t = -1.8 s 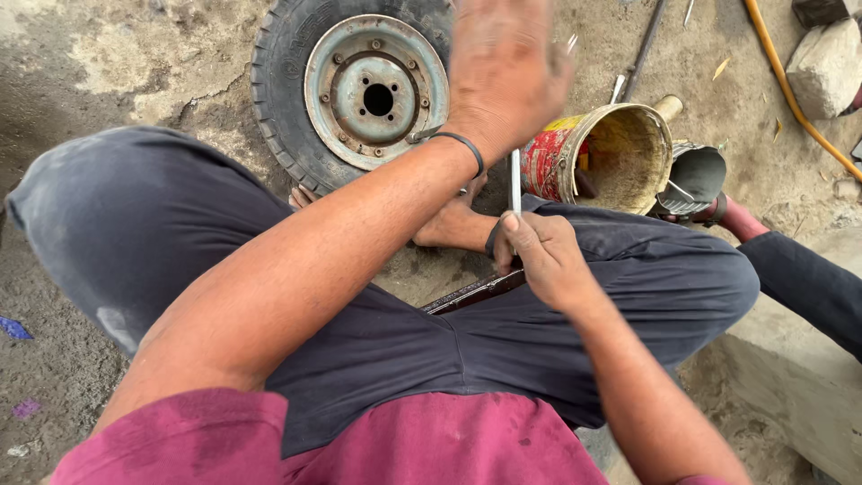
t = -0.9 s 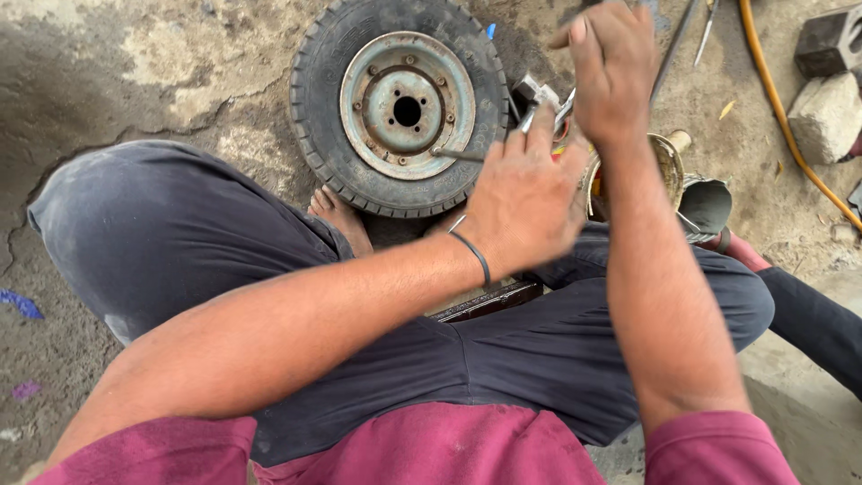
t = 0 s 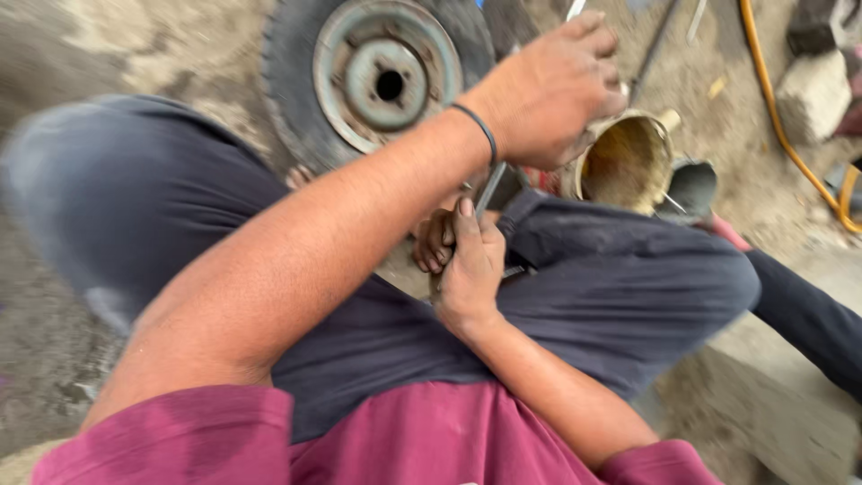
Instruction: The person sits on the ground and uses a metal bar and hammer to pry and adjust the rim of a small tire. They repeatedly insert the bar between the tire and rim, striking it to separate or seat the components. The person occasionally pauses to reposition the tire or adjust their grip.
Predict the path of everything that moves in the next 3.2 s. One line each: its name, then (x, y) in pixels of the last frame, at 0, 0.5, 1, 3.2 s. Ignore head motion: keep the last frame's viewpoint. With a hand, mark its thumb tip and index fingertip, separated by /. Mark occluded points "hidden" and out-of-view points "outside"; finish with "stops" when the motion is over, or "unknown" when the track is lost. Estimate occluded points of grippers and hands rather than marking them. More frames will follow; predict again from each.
metal T-handle socket wrench: (512, 137) (526, 113) (501, 104) (519, 99)
left hand: (582, 125)/(590, 106) outside (582, 119)/(585, 43) outside
right hand: (477, 199)/(460, 234) (494, 141)/(491, 118) (552, 30)/(560, 24) (470, 120)/(501, 118)

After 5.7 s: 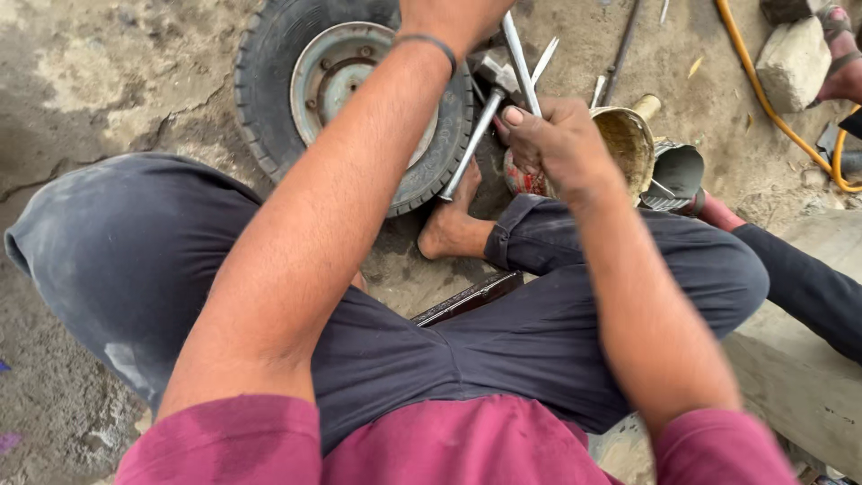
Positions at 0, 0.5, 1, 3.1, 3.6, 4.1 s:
metal T-handle socket wrench: (512, 40) (464, 49) (526, 56) (576, 123) (568, 102) hidden
right hand: (506, 103)/(515, 135) (451, 106)/(462, 139) (533, 124)/(521, 126) (594, 113)/(612, 108) (543, 186)/(556, 168) (460, 307)/(453, 267)

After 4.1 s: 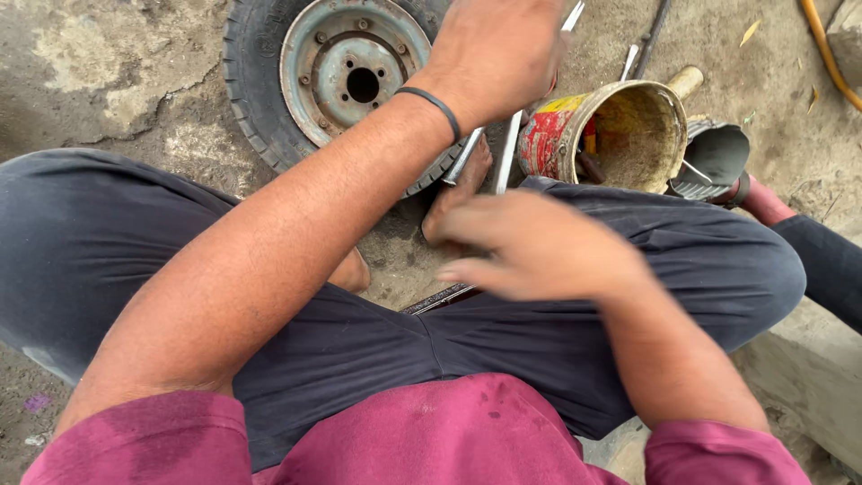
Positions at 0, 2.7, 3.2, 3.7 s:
metal T-handle socket wrench: hidden (536, 123) (511, 145) (495, 102)
right hand: (449, 281)/(446, 241) (539, 174)/(572, 186) (482, 155)/(477, 134) (495, 86)/(489, 51)

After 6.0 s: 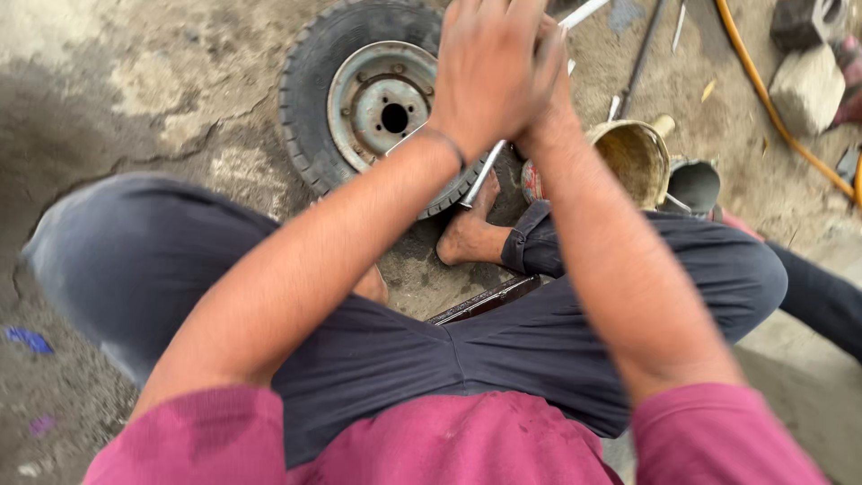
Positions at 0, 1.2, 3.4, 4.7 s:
metal T-handle socket wrench: (498, 74) (513, 55) hidden (336, 76)
left hand: (552, 35)/(537, 1) (531, 66)/(492, 48) unknown
right hand: (481, 55)/(496, 20) (510, 69)/(541, 57) (461, 271)/(434, 233) (544, 276)/(559, 237)

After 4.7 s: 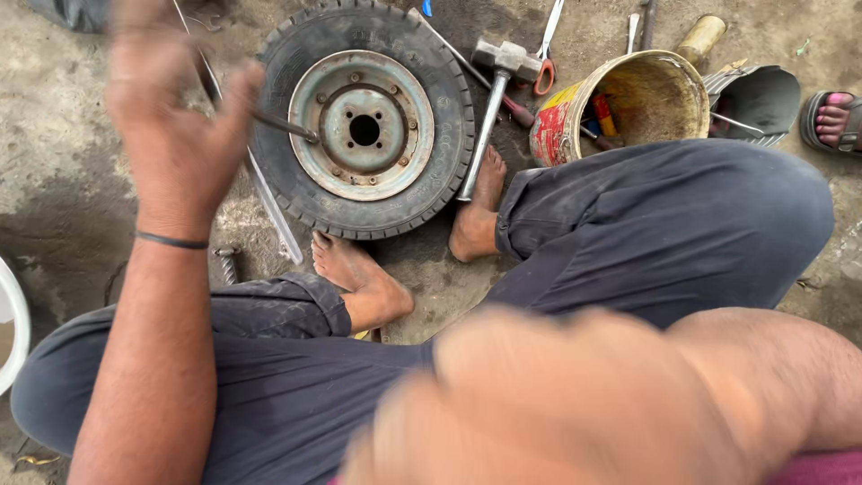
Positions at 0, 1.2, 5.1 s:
metal T-handle socket wrench: (236, 119) (314, 63) (315, 113)
left hand: (262, 82)/(223, 82) (340, 76)/outside (415, 120)/(330, 21)
right hand: (357, 327)/(323, 297) (374, 313)/(361, 278) (358, 54)/(364, 46)

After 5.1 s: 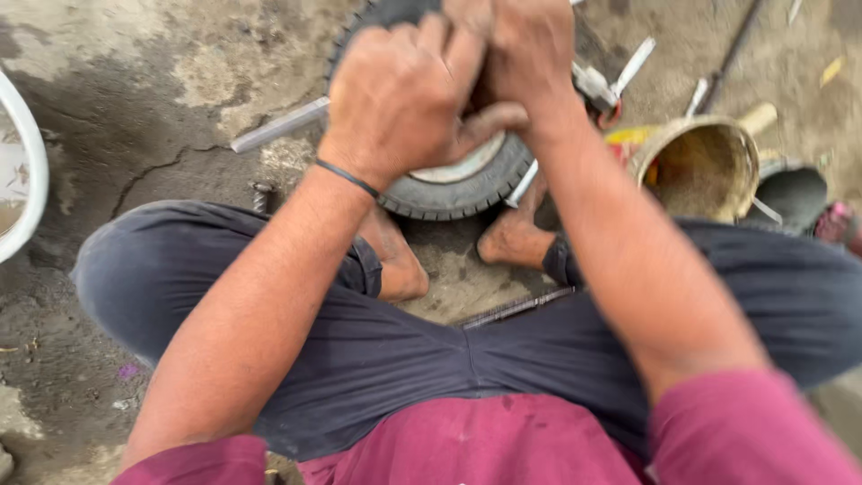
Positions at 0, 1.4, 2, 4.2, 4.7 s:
metal T-handle socket wrench: (404, 78) (504, 49) outside (485, 86) (557, 53)
left hand: (514, 113)/outside outside outside unknown
right hand: (458, 31)/(467, 25) (500, 65)/(567, 48) (525, 76)/(571, 43) (468, 152)/(505, 150) (584, 96)/(601, 90)

